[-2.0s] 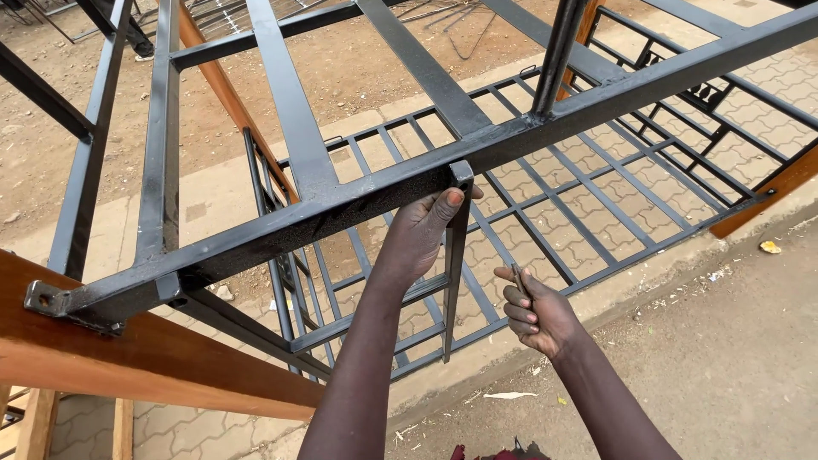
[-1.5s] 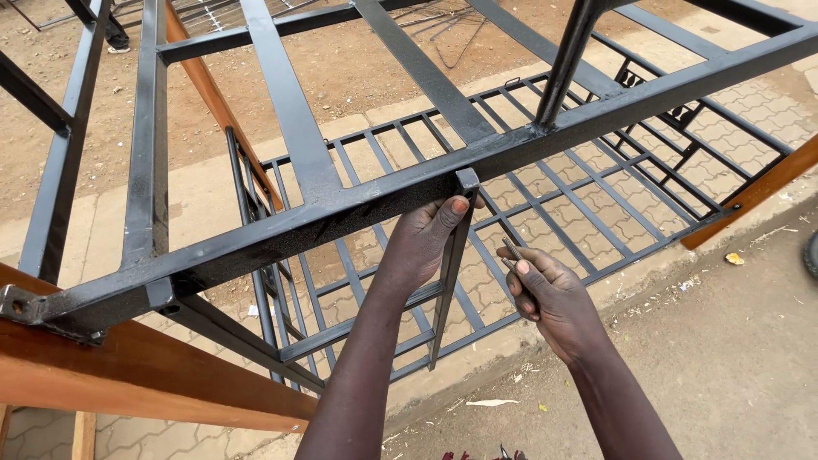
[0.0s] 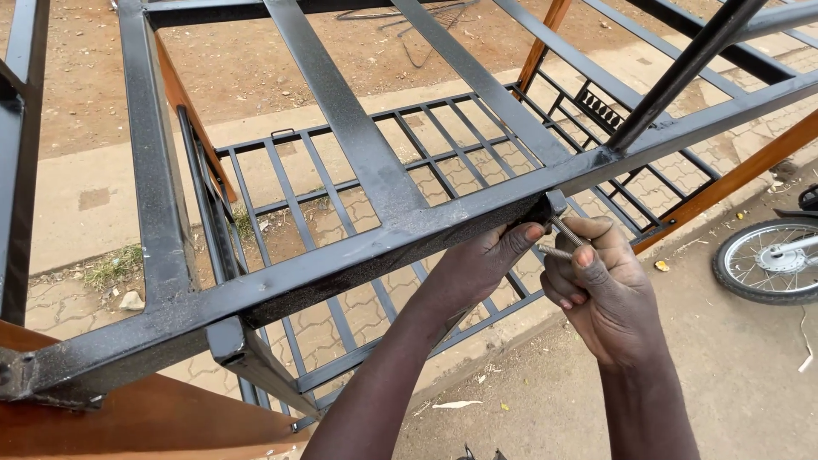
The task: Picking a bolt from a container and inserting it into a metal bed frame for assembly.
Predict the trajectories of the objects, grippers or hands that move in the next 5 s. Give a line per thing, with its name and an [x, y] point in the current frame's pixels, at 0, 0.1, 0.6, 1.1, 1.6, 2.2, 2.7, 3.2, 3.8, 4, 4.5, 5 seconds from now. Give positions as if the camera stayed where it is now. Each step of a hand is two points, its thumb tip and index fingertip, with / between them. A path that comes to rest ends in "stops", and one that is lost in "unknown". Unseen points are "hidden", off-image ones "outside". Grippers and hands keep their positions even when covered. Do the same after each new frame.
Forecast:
black metal ladder: [364, 355] [372, 356] [408, 375] [416, 376] [382, 381] [390, 356] [396, 353] [392, 364] [386, 358] [389, 364] [401, 361] [401, 361]
long steel bolt: hidden hidden hidden hidden hidden hidden hidden hidden hidden hidden [501, 356] [384, 369]
slim metal wrench: [556, 253] [541, 261] [557, 301] [562, 281] [540, 287] [561, 294] [555, 296] [558, 299] [553, 289] [550, 294] [496, 332] [422, 385]
left hand: [543, 214]/[537, 219] [542, 216]/[535, 220] [559, 221]/[516, 223] [555, 230]/[506, 229] [544, 224]/[516, 223] [531, 226]/[519, 180] [530, 228]/[520, 184] [530, 232]/[515, 188] [505, 246]/[488, 250] [499, 246]/[479, 280] [505, 363]/[498, 373] [310, 384]/[330, 374]
right hand: [577, 254]/[560, 226] [565, 254]/[555, 236] [565, 230]/[559, 278] [559, 233]/[572, 268] [544, 234]/[552, 267] [543, 240]/[574, 267] [543, 244]/[567, 274] [547, 239]/[557, 268] [532, 237]/[553, 265] [533, 236]/[548, 267] [502, 295]/[508, 334] [437, 355]/[411, 350]

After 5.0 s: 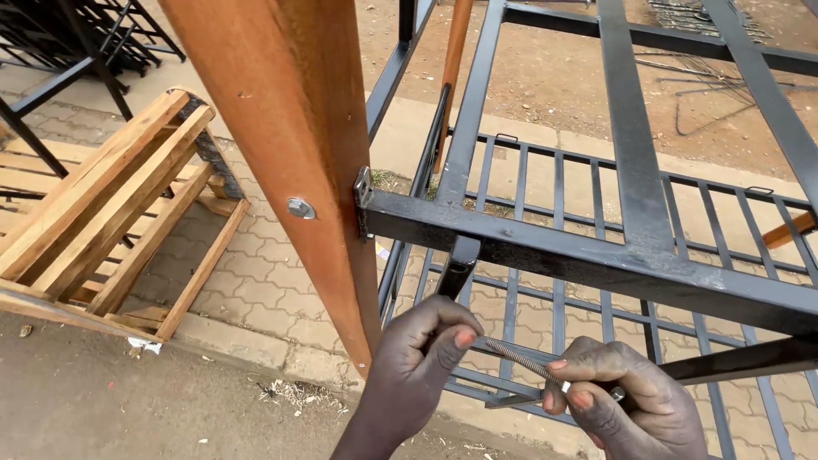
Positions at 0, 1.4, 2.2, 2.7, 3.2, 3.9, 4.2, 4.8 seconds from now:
black metal ladder: [556, 368] [465, 355] [456, 337] [484, 342] [474, 341] [467, 341] [456, 330] [453, 339]
long steel bolt: [521, 360] [434, 293] [417, 273] [447, 286] [454, 281] [450, 279] stops
slim metal wrench: [543, 399] [522, 390] [501, 360] [548, 414] [555, 413] [551, 394] [547, 361] hidden
left hand: [466, 325]/[474, 332] [473, 293]/[494, 282] [463, 267]/[487, 294] [466, 323]/[496, 312] [464, 318]/[490, 313] [463, 298]/[492, 301] [468, 283]/[435, 301] [476, 283]/[492, 255]
right hand: [575, 385]/[550, 365] [483, 334]/[482, 326] [480, 334]/[480, 309] [501, 359]/[517, 355] [510, 351]/[524, 358] [505, 337]/[517, 335] [499, 313]/[520, 312] [483, 311]/[493, 316]

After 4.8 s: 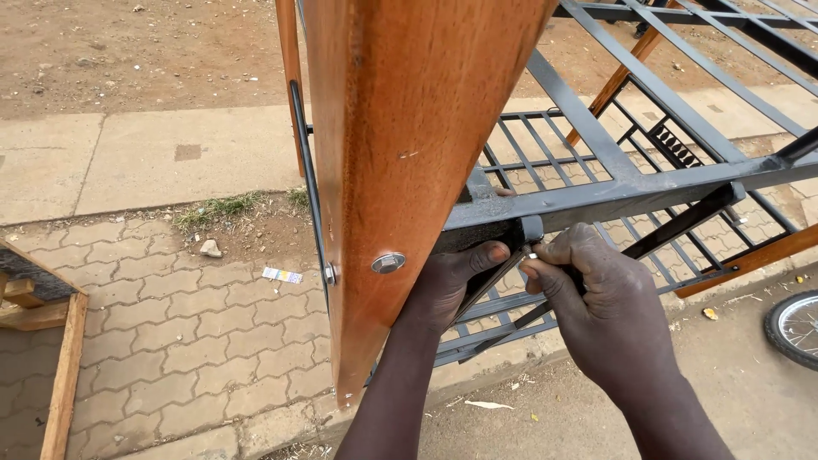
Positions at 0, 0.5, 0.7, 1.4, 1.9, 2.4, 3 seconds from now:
black metal ladder: [511, 303] [508, 305] [516, 308] [529, 298] [537, 290] [530, 294] [520, 291]
long steel bolt: [735, 215] [735, 215] [735, 215] [712, 211] [730, 201] [716, 201] [703, 206]
left hand: [508, 247]/[501, 219] [513, 258]/[494, 259] [519, 257]/[495, 252] [491, 251]/[455, 275] [487, 252]/[459, 274] [479, 253]/[462, 261] [628, 240]/[603, 245]
right hand: [527, 267]/[536, 267] [512, 251]/[564, 257] [520, 243]/[538, 258] [708, 212]/[695, 238] [733, 199]/[704, 249] [719, 203]/[694, 242] [702, 211]/[682, 244]

